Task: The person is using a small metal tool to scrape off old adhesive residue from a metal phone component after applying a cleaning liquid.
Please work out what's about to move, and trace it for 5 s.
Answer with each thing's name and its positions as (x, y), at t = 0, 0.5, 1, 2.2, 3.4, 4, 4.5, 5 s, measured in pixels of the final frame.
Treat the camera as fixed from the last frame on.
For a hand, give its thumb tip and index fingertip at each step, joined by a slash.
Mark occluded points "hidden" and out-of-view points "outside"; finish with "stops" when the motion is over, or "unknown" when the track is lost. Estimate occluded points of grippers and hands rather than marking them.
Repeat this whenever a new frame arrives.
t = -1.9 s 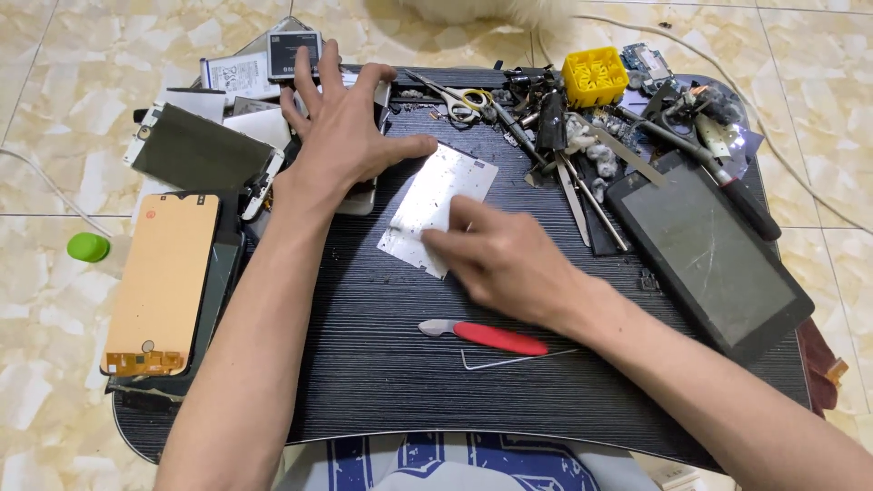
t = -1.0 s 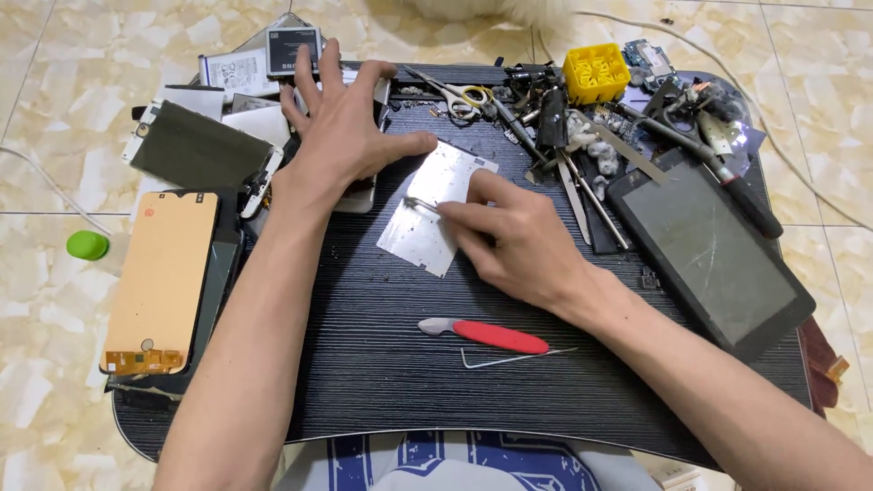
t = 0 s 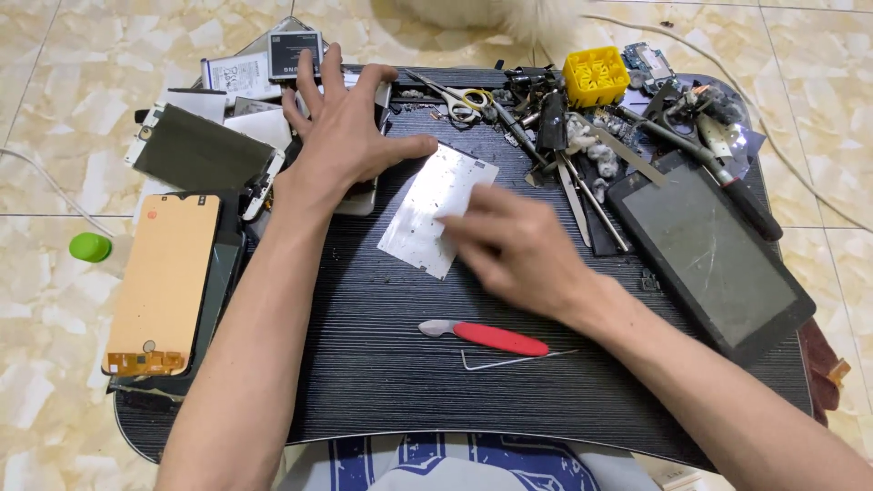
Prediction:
silver metal phone backplate: (438, 210) (437, 210) (438, 211) (438, 214) (437, 212) (439, 214) (439, 204) (449, 195)
metal tweezers with cotton wad: (435, 221) (433, 210) (424, 262) (436, 253) (400, 267) (420, 249) (456, 174) (460, 174)
left hand: (429, 155)/(392, 78) (430, 155)/(392, 79) (433, 156)/(393, 79) (432, 158)/(393, 82) (428, 160)/(392, 83) (427, 160)/(392, 83) (430, 153)/(393, 81) (432, 179)/(395, 79)
right hand: (454, 241)/(436, 233) (460, 225)/(446, 220) (462, 260)/(441, 252) (468, 270)/(444, 263) (437, 273)/(419, 265) (443, 261)/(424, 254) (474, 187)/(467, 180) (481, 184)/(477, 181)

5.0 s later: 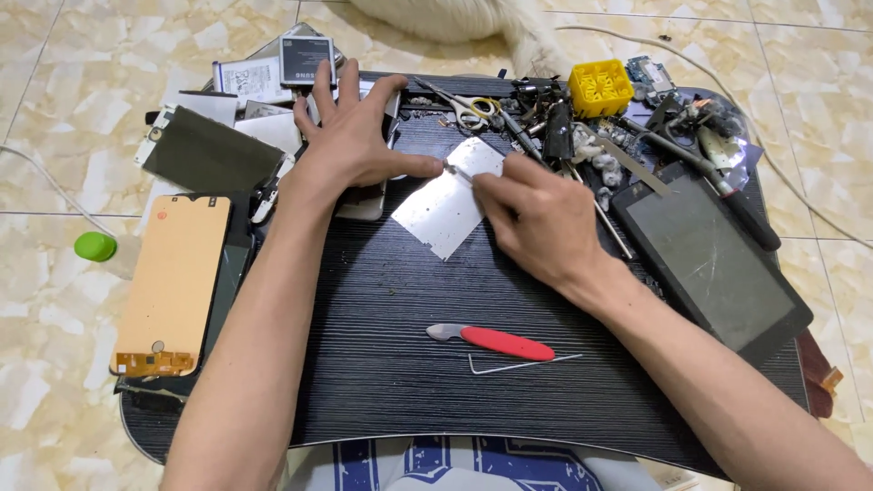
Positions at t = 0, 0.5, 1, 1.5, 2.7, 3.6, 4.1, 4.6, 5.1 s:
metal tweezers with cotton wad: (465, 177) (492, 156) (491, 167) (486, 165) (492, 158) (485, 176) (479, 190) (489, 181) (492, 177)
right hand: (486, 188)/(482, 184) (504, 178)/(499, 172) (507, 186)/(501, 180) (502, 184)/(499, 178) (514, 168)/(506, 157) (514, 181)/(512, 176) (511, 192)/(509, 188) (514, 192)/(511, 186) (519, 183)/(516, 179)

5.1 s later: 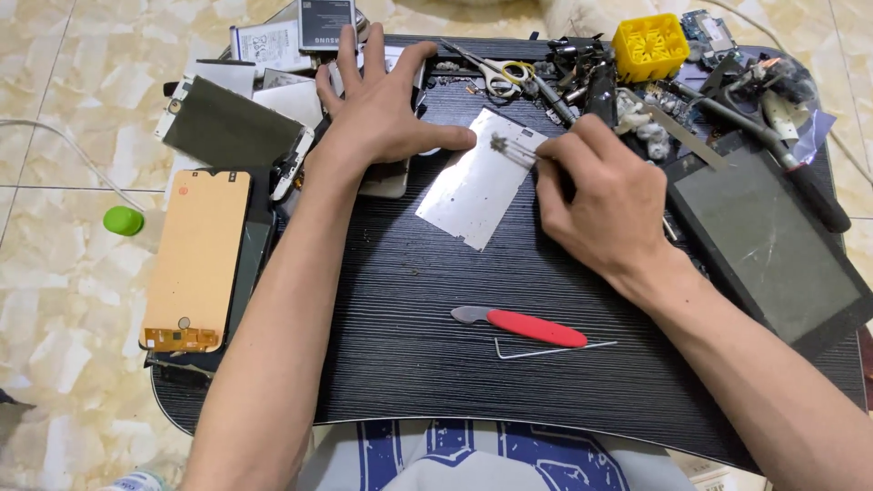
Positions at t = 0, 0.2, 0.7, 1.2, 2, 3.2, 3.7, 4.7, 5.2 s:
metal tweezers with cotton wad: (518, 153) (523, 148) (520, 149) (520, 146) (518, 154) (515, 162) (524, 144) (543, 146) (519, 137)
right hand: (548, 160)/(545, 156) (555, 155)/(550, 149) (550, 157)/(547, 153) (548, 156)/(546, 149) (546, 164)/(543, 159) (545, 171)/(543, 170) (552, 157)/(549, 156) (568, 155)/(569, 155) (543, 150)/(545, 152)

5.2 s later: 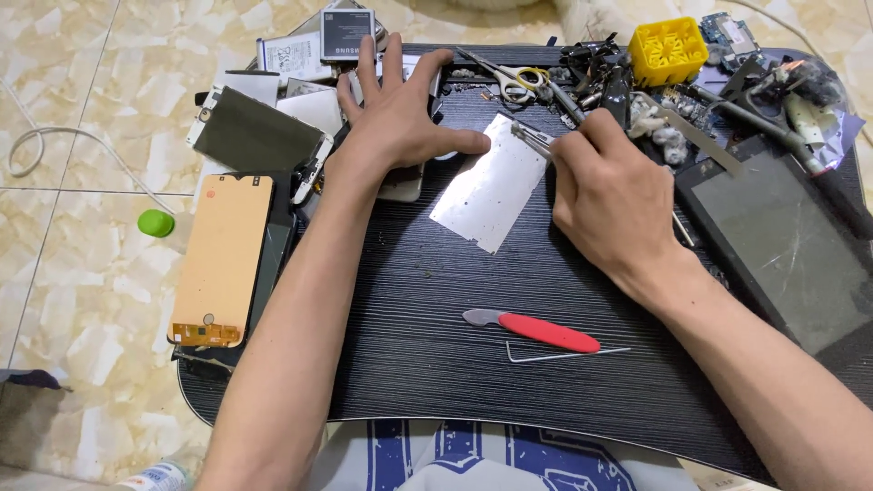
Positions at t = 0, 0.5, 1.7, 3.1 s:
left hand: (480, 157)/(448, 56) (480, 158)/(448, 57) (478, 158)/(448, 57) (489, 145)/(468, 53)

